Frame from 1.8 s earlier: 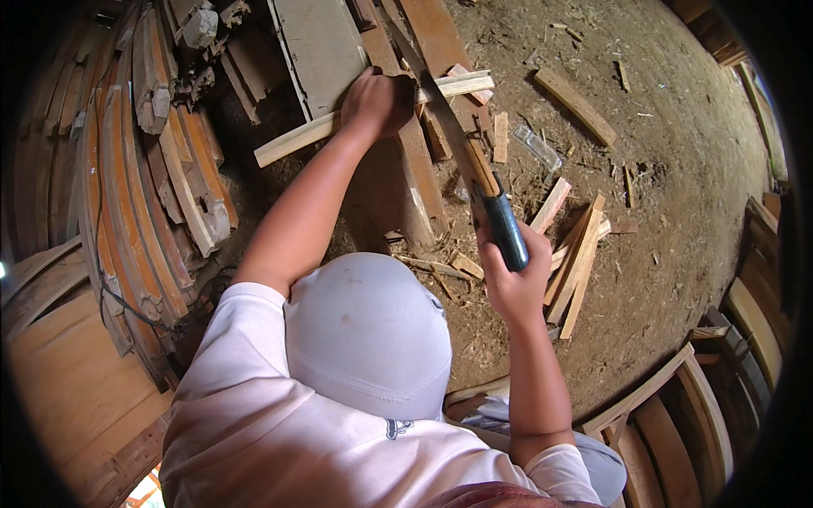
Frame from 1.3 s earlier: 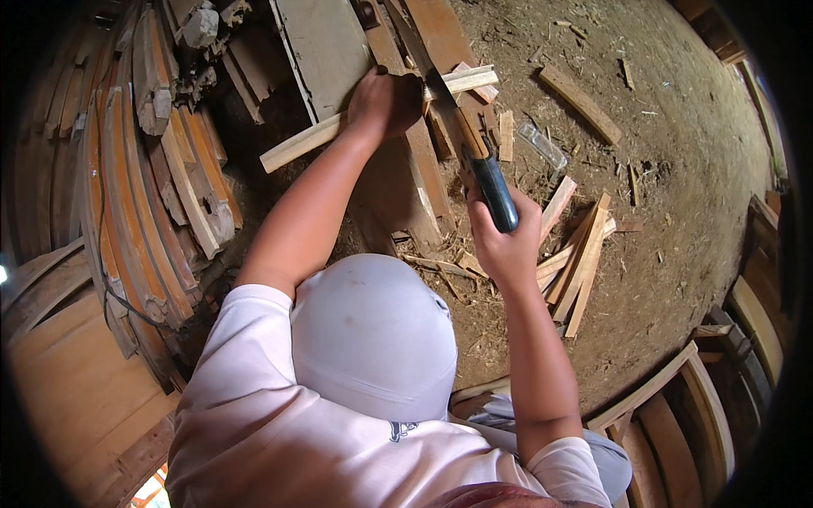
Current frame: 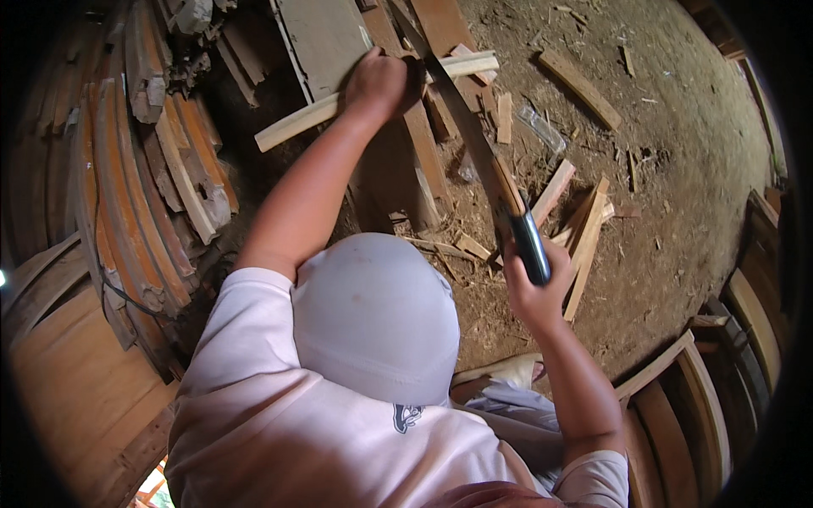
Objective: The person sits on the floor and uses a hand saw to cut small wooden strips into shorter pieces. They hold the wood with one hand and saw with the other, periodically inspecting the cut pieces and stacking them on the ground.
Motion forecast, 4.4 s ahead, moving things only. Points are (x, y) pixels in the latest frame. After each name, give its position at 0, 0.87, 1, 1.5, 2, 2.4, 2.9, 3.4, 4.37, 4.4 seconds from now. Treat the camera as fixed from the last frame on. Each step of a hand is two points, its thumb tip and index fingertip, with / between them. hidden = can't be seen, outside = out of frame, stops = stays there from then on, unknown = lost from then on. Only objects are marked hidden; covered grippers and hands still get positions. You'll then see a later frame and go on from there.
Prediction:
hand saw with black and wood handle: (489, 163) (477, 155) (491, 174) (493, 176) (497, 179) (452, 78) (471, 116) (470, 117) (477, 142) (468, 122)
left hand: (395, 73)/(398, 81) (396, 77)/(400, 73) (399, 77)/(394, 87) (397, 79)/(398, 83) (398, 79)/(394, 86) (413, 73)/(411, 73) (419, 74)/(416, 76) (408, 78)/(411, 78) stops
right hand: (506, 248)/(506, 251) (492, 245)/(492, 250) (507, 251)/(506, 255) (507, 260)/(508, 262) (515, 260)/(515, 264) (470, 153)/(472, 161) (487, 195)/(490, 202) (494, 201)/(494, 203) (495, 222)/(494, 223) (486, 201)/(487, 204)

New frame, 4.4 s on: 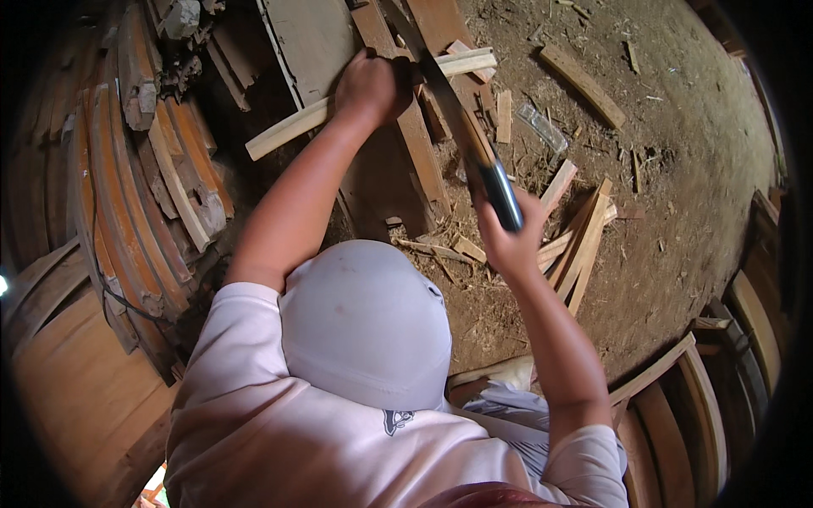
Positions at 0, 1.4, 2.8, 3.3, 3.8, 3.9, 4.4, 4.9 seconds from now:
hand saw with black and wood handle: (462, 124) (493, 179) (470, 160) (471, 169) (473, 157) (473, 156) (463, 150) (501, 130)
long pale wooden strip: (370, 95) (371, 96) (370, 98) (371, 99) (371, 97) (373, 97) (369, 95) (346, 102)
left hand: (406, 77)/(402, 78) (395, 83)/(390, 89) (393, 76)/(392, 81) (397, 80)/(396, 82) (396, 80)/(396, 83) (397, 80)/(396, 83) (389, 76)/(387, 83) (408, 77)/(399, 80)
right hand: (481, 207)/(482, 210) (512, 269)/(511, 270) (482, 237)/(483, 240) (482, 246)/(483, 251) (483, 241)/(485, 244) (485, 243)/(487, 245) (474, 233)/(475, 239) (524, 217)/(520, 215)

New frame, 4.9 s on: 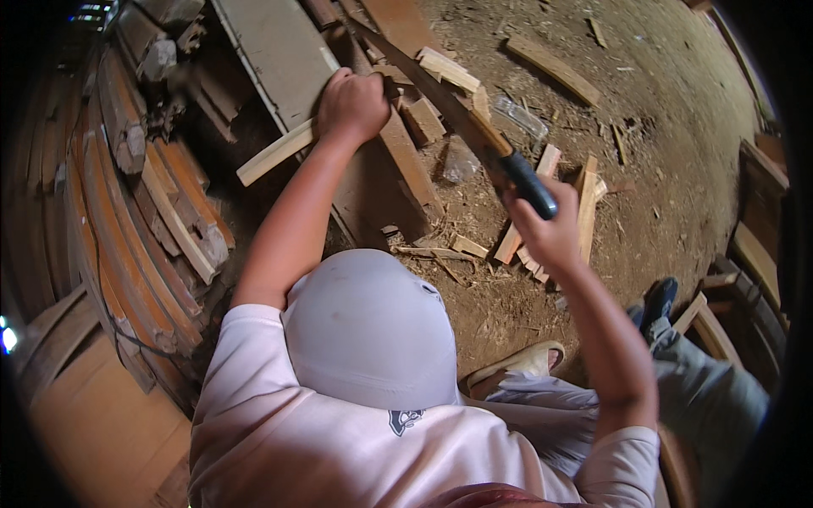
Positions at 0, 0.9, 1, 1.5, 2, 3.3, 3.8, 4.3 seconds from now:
hand saw with black and wood handle: (473, 124) (720, 248) (727, 254) (730, 287) (728, 287) (729, 300) stops
long pale wooden strip: (324, 124) (527, 196) (534, 213) (545, 223) (544, 205) (528, 201) (523, 204) (519, 197)
bunch of cut wooden strips: (583, 210) (583, 210) (583, 210) (570, 239) (558, 222) (549, 212) stops
left hand: (378, 90)/(371, 94) (586, 138)/(567, 136) (584, 163)/(565, 153) (572, 218)/(540, 184) (558, 207)/(547, 170) (553, 189)/(542, 177) (551, 169)/(541, 174) (541, 178)/(518, 169)
right hand: (509, 203)/(506, 203) (720, 283)/(709, 291) (725, 289)/(713, 296) (728, 307)/(717, 320) (727, 303)/(715, 319) (727, 315)/(717, 324) stops

